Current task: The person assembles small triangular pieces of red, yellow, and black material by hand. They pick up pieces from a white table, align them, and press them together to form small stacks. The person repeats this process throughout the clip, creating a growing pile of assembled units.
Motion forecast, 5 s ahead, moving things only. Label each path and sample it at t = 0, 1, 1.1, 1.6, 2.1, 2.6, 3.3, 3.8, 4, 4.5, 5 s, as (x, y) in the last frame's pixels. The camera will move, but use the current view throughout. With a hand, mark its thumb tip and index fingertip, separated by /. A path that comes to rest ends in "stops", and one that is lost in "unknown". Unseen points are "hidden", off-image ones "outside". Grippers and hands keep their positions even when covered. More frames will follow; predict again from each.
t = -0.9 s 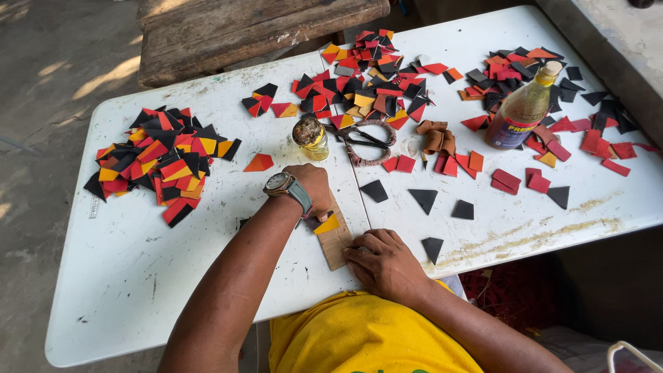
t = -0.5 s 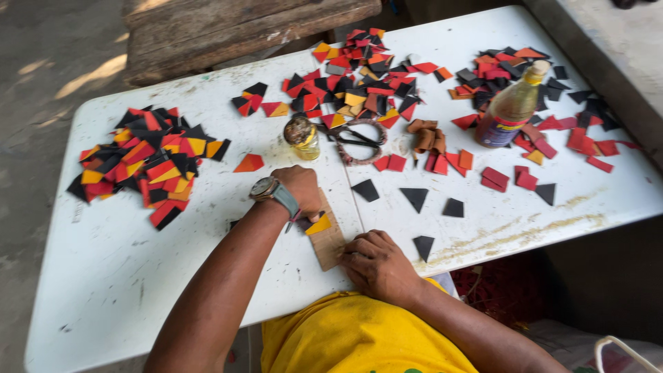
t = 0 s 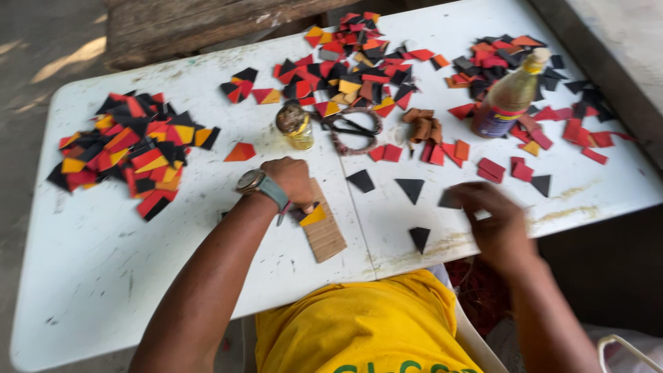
black triangular piece: (542, 184) (542, 184) (542, 184) (545, 173) (510, 174) (332, 204) (330, 203) (328, 204) (328, 205) (337, 207) (371, 221)
left hand: (307, 213)/(296, 188) (307, 208)/(297, 186) (306, 208)/(297, 186) (307, 209)/(297, 187) (306, 211)/(297, 190) (307, 196)/(308, 188) (318, 220)/(309, 205) (318, 220)/(309, 206) (317, 221)/(307, 206) (317, 220)/(308, 204) (321, 219)/(313, 204)
right hand: (461, 209)/(452, 192) (440, 248)/(429, 235) (441, 246)/(429, 233) (548, 177)/(555, 162) (509, 177)/(510, 164) (334, 198)/(324, 188) (332, 195)/(335, 189) (330, 198)/(335, 191) (330, 186)/(333, 186) (342, 206)/(340, 194) (481, 162)/(478, 150)

